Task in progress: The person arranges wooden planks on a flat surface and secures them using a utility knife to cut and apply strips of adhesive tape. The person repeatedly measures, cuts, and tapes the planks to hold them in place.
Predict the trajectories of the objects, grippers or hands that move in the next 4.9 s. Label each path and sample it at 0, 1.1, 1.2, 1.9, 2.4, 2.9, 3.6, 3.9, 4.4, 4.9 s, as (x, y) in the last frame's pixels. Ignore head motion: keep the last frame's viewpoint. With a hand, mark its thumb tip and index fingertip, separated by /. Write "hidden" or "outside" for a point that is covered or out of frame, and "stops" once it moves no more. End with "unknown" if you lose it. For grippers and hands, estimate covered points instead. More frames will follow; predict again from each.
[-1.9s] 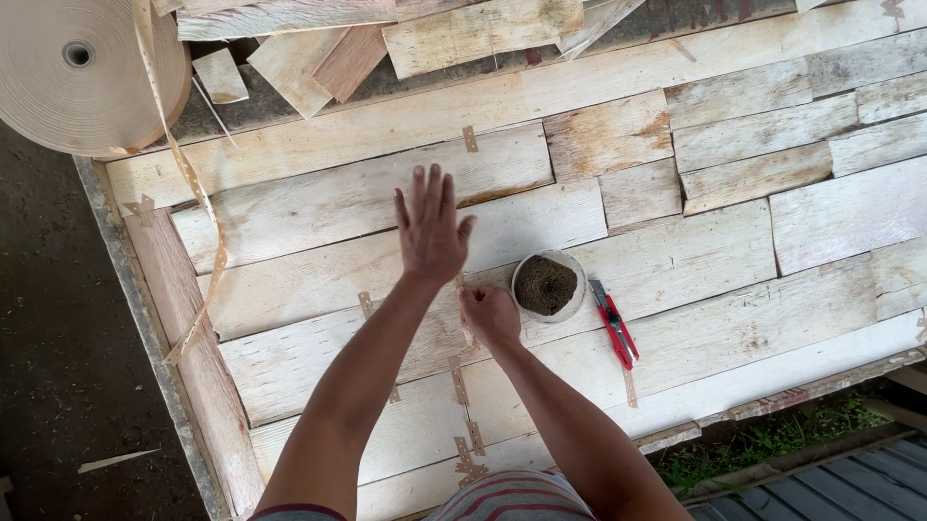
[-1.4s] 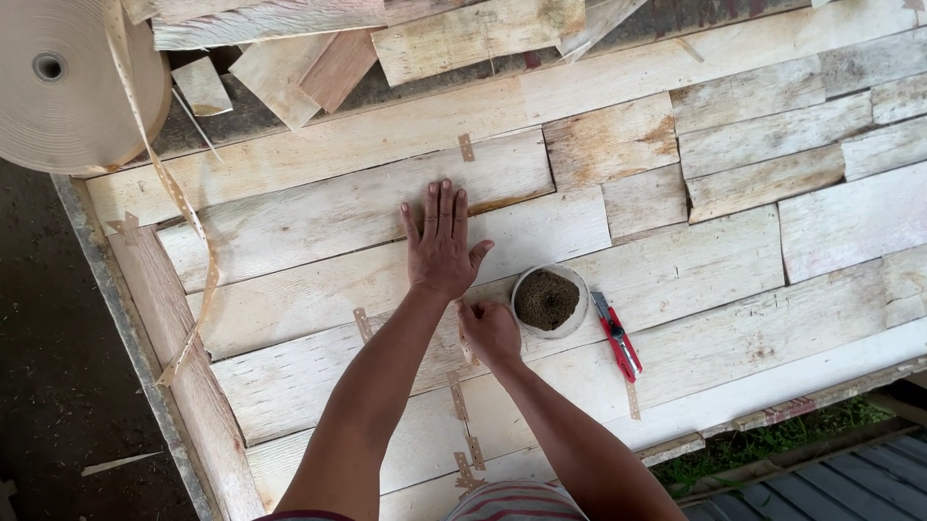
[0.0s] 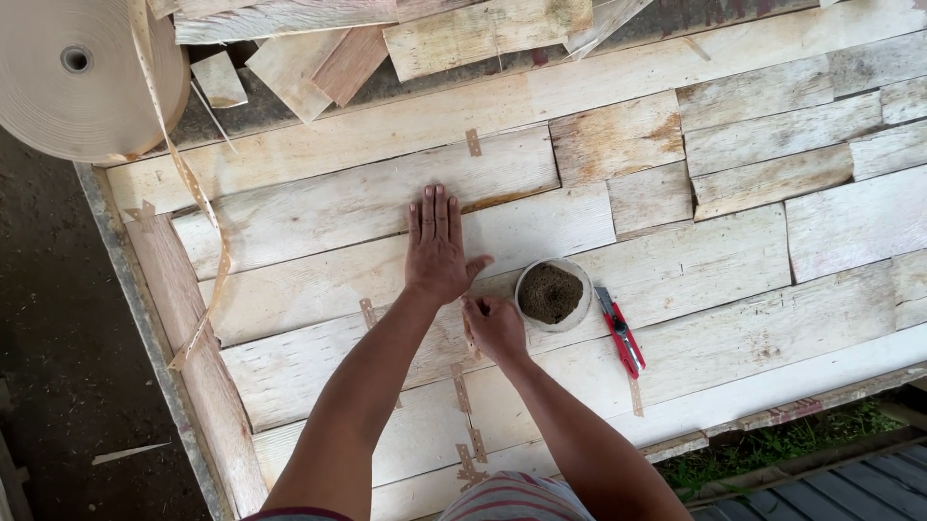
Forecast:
red utility knife: (621, 333) (621, 333) (621, 333) (621, 333) (621, 333) (621, 333) (612, 321) (608, 313) (502, 305) (488, 290)
strip of brown perforated tape: (468, 307) (459, 277) (462, 281) (469, 316) (470, 319) (471, 341) (472, 330) (471, 325) (469, 312) (480, 338)
left hand: (495, 260)/(454, 200) (459, 209)/(450, 169) (472, 222)/(449, 170) (495, 259)/(458, 204) (497, 266)/(460, 208) (489, 279)/(453, 224) (469, 319)/(460, 306) (469, 315)/(458, 320) (466, 312)/(463, 309) (472, 321)/(470, 311)
right hand: (464, 304)/(462, 319) (461, 303)/(463, 320) (462, 302)/(463, 321) (464, 297)/(467, 318) (462, 302)/(465, 322) (464, 333)/(471, 348) (604, 347)/(620, 332) (606, 340)/(623, 328) (520, 319)/(503, 304) (510, 302)/(492, 293)

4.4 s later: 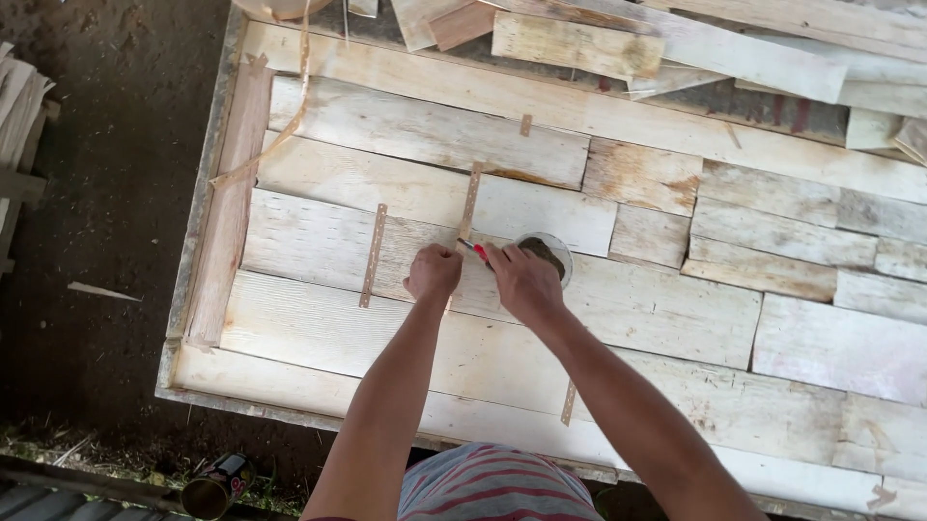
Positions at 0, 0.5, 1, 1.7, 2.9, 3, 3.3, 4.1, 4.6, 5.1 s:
red utility knife: (488, 258) (482, 246) (484, 249) (481, 256) (484, 257) (483, 256) (482, 258) (486, 265) (497, 287) (496, 307)
strip of brown perforated tape: (458, 260) (458, 279) (461, 278) (466, 260) (459, 280) (458, 281) (457, 283) (452, 292) (463, 285) (496, 304)
left hand: (456, 257)/(454, 258) (458, 258)/(460, 257) (455, 256)/(458, 256) (460, 253)/(445, 258) (460, 247)/(447, 259) (461, 247)/(445, 259) (460, 248)/(444, 259) (461, 250)/(442, 258) (465, 270)/(463, 272) (493, 300)/(495, 303)
right hand: (498, 271)/(490, 251) (496, 258)/(485, 246) (494, 260)/(484, 247) (494, 279)/(484, 253) (500, 281)/(487, 250) (500, 281)/(485, 249) (498, 281)/(484, 249) (503, 289)/(489, 261) (511, 311)/(506, 292) (509, 314)/(505, 320)

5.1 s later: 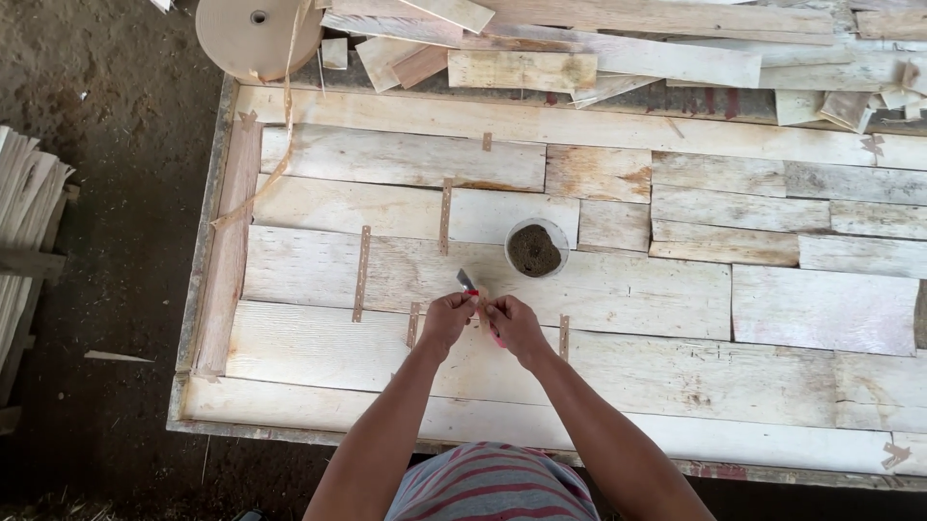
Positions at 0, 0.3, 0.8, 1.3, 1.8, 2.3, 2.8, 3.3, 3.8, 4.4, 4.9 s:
strip of brown perforated tape: (479, 302) (508, 320) (525, 329) stops
left hand: (476, 300)/(479, 303) (455, 302)/(457, 297) (454, 282)/(454, 271) (438, 261)/(444, 231) (436, 260)/(442, 230) (430, 246)/(443, 231) (437, 247)/(447, 226) (527, 288)/(505, 252) (630, 360)/(639, 337) (643, 387)/(652, 347) (662, 375)/(653, 344)
right hand: (489, 307)/(487, 314) (500, 330)/(501, 323) (511, 275)/(532, 261) (476, 266)/(490, 236) (444, 267)/(462, 244) (437, 269)/(456, 240) (472, 305)/(482, 269) (615, 364)/(621, 330) (717, 376)/(728, 348) (693, 367)/(694, 341) (695, 368)/(685, 346)

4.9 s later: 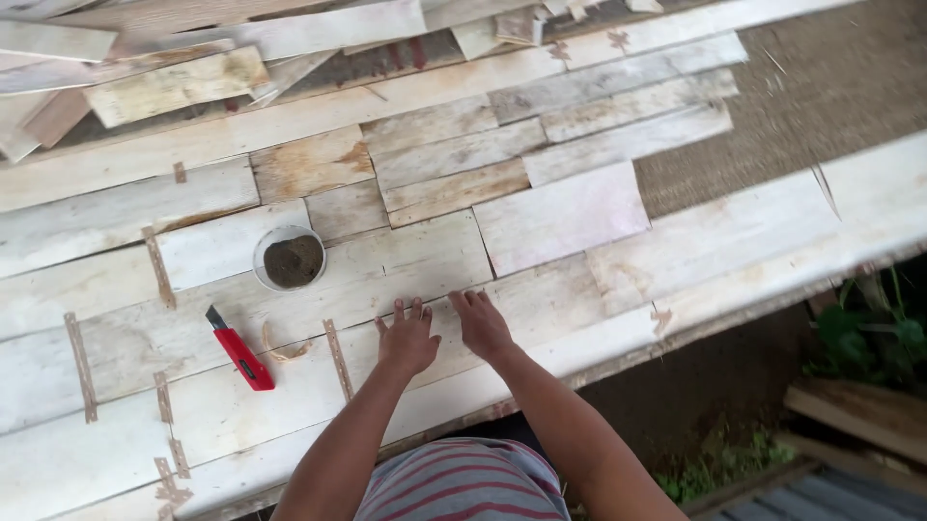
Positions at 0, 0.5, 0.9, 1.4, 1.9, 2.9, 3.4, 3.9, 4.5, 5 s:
left hand: (437, 337)/(428, 309) (499, 304)/(472, 270) (497, 293)/(472, 265) (530, 285)/(512, 255) (523, 288)/(503, 257) (497, 285)/(490, 262) (426, 307)/(427, 302) (310, 303)/(274, 288) (299, 302)/(269, 280) (256, 340)/(235, 323)
right hand: (465, 318)/(451, 300) (506, 274)/(494, 250) (508, 274)/(492, 249) (536, 251)/(529, 221) (640, 226)/(648, 205) (622, 231)/(645, 199) (519, 265)/(521, 232) (383, 298)/(366, 266) (314, 299)/(296, 270) (302, 333)/(279, 302)

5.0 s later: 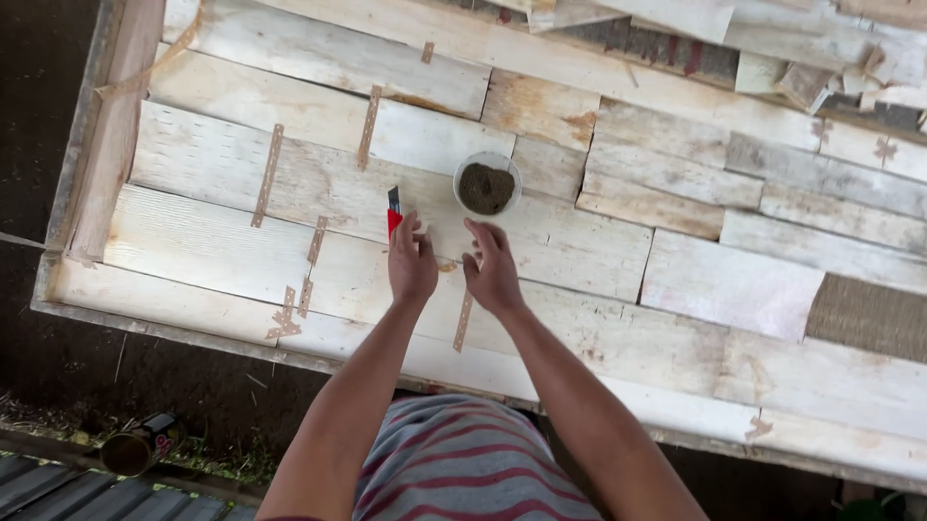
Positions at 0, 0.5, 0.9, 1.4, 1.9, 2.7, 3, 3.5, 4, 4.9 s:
left hand: (424, 239)/(415, 215) (355, 204)/(339, 181) (337, 163)/(342, 150) (343, 147)/(353, 139) (345, 162)/(365, 141) (336, 179)/(362, 153) (334, 177)/(365, 157) (323, 170)/(357, 142) (338, 187)/(365, 153) (345, 169)/(360, 134)
right hand: (467, 256)/(466, 220) (417, 229)/(420, 195) (357, 175)/(375, 147) (363, 170)/(382, 145) (373, 171)/(370, 166) (372, 168)/(365, 164) (365, 171)/(359, 164) (372, 174)/(364, 169) (371, 169)/(360, 165) (366, 180)/(376, 133)

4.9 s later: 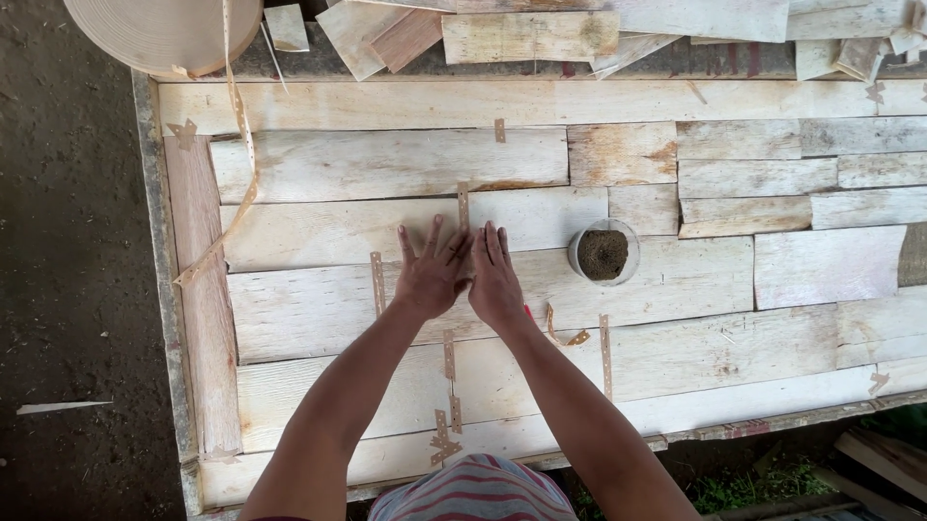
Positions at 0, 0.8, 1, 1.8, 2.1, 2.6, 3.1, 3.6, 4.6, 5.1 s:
red utility knife: (529, 314) (529, 314) (529, 314) (529, 314) (523, 319) (514, 328) (534, 364) (550, 377) stops
strip of brown perforated tape: (563, 336) (563, 336) (563, 336) (563, 336) (563, 336) (563, 336) (563, 336) (559, 340) (607, 295) (603, 264)
left hand: (469, 282)/(470, 240) (467, 276)/(462, 236) (462, 259)/(473, 226) (467, 258)/(470, 224) (476, 304)/(473, 268) (482, 357)/(475, 320) (507, 360)/(502, 345) (557, 365)/(542, 344) (597, 274)/(593, 269) (574, 248)/(570, 245)
right hand: (481, 278)/(480, 231) (487, 281)/(476, 239) (461, 294)/(469, 253) (452, 310)/(467, 270) (498, 328)/(500, 299) (518, 349)/(518, 325) (539, 368)/(541, 346) (564, 352)/(563, 348) (620, 310)/(617, 310) (632, 281)/(633, 279)

